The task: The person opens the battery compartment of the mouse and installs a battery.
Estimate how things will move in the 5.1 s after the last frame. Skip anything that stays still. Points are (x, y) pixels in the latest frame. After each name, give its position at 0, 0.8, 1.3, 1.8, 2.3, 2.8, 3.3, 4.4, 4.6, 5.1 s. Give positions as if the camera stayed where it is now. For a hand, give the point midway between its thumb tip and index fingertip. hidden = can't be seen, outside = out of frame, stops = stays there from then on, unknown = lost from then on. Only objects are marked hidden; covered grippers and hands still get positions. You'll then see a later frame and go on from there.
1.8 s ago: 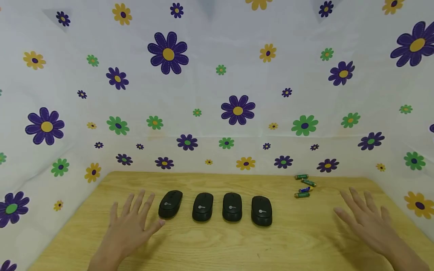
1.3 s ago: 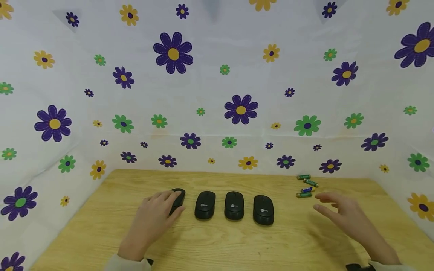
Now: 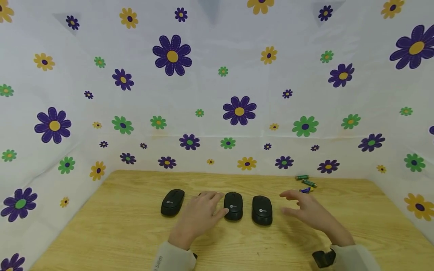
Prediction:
black wireless mouse: (262, 210) (262, 210) (262, 210) (262, 210) (262, 210) (262, 209) (262, 209) (263, 209) (264, 207) (268, 200)
left hand: (226, 200) (246, 198) (254, 199) (256, 203) (256, 206) (257, 208) (256, 207) (258, 208) (259, 207) (264, 196)
right hand: (279, 201) (271, 202) (269, 201) (268, 203) (267, 206) (266, 209) (266, 209) (266, 207) (266, 204) (268, 199)

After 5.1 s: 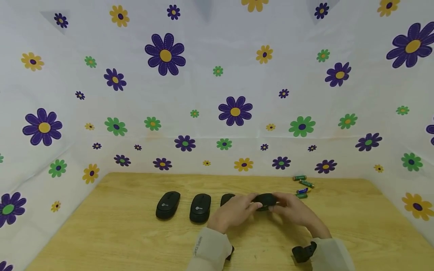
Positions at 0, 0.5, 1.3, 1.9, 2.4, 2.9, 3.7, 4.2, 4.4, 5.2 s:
black battery cover: hidden (264, 194) (264, 194) (263, 194) (262, 194) (261, 192) (263, 191) (264, 188) (270, 184) (275, 183)
right hand: (265, 201) (265, 202) (265, 195) (264, 196) (263, 196) (262, 195) (263, 194) (267, 191) (271, 190) (274, 190)

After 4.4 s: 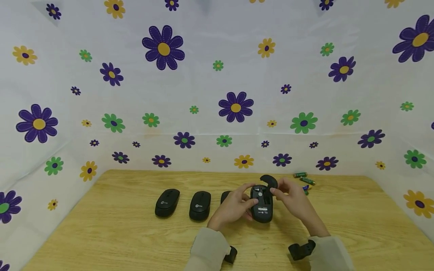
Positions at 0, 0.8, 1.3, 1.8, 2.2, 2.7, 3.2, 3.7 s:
black battery cover: (271, 181) (276, 180) (277, 189) (276, 197) (277, 199) (278, 202) stops
right hand: (272, 188) (275, 187) (278, 191) (276, 196) (280, 195) (283, 197) (291, 193) (301, 188)

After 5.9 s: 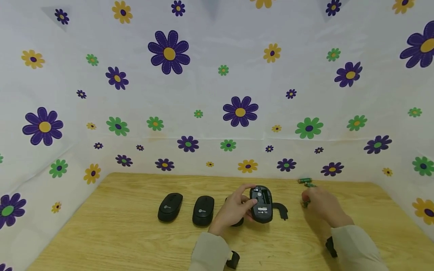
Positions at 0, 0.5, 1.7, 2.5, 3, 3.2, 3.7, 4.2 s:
green AA battery: (306, 201) hidden (296, 200) (286, 194) (279, 193) (278, 193) (274, 195) (272, 197)

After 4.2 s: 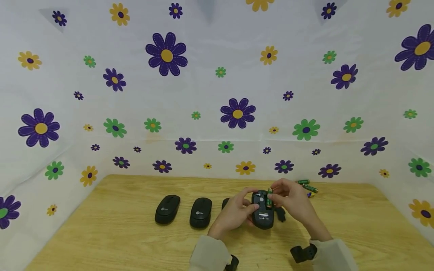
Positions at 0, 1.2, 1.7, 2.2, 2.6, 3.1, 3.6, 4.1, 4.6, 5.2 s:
black wireless mouse: (262, 209) (263, 208) (263, 209) (261, 214) (260, 223) (262, 230) stops
green AA battery: (269, 199) (268, 201) (268, 202) (267, 207) (266, 216) (268, 223) stops
left hand: (258, 195) (259, 195) (259, 195) (257, 200) (257, 208) (259, 214) stops
right hand: (268, 191) (267, 191) (266, 189) (264, 194) (263, 202) (266, 207) (267, 206) (267, 207) stops

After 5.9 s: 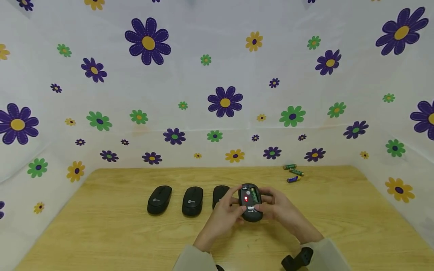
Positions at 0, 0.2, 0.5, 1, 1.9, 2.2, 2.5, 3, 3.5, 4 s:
black wireless mouse: (250, 202) (250, 197) (249, 192) (247, 192) (254, 193) stops
green AA battery: (254, 196) (253, 190) (252, 186) (250, 186) (257, 187) (256, 188) (256, 187) hidden hidden hidden
left hand: (245, 194) (243, 194) (237, 197) (229, 194) (226, 194) (220, 191) (217, 190) (215, 187) stops
right hand: (255, 195) (256, 191) (256, 189) (254, 188) (261, 190) (261, 191) (264, 190) (256, 187) (242, 188) (235, 189)

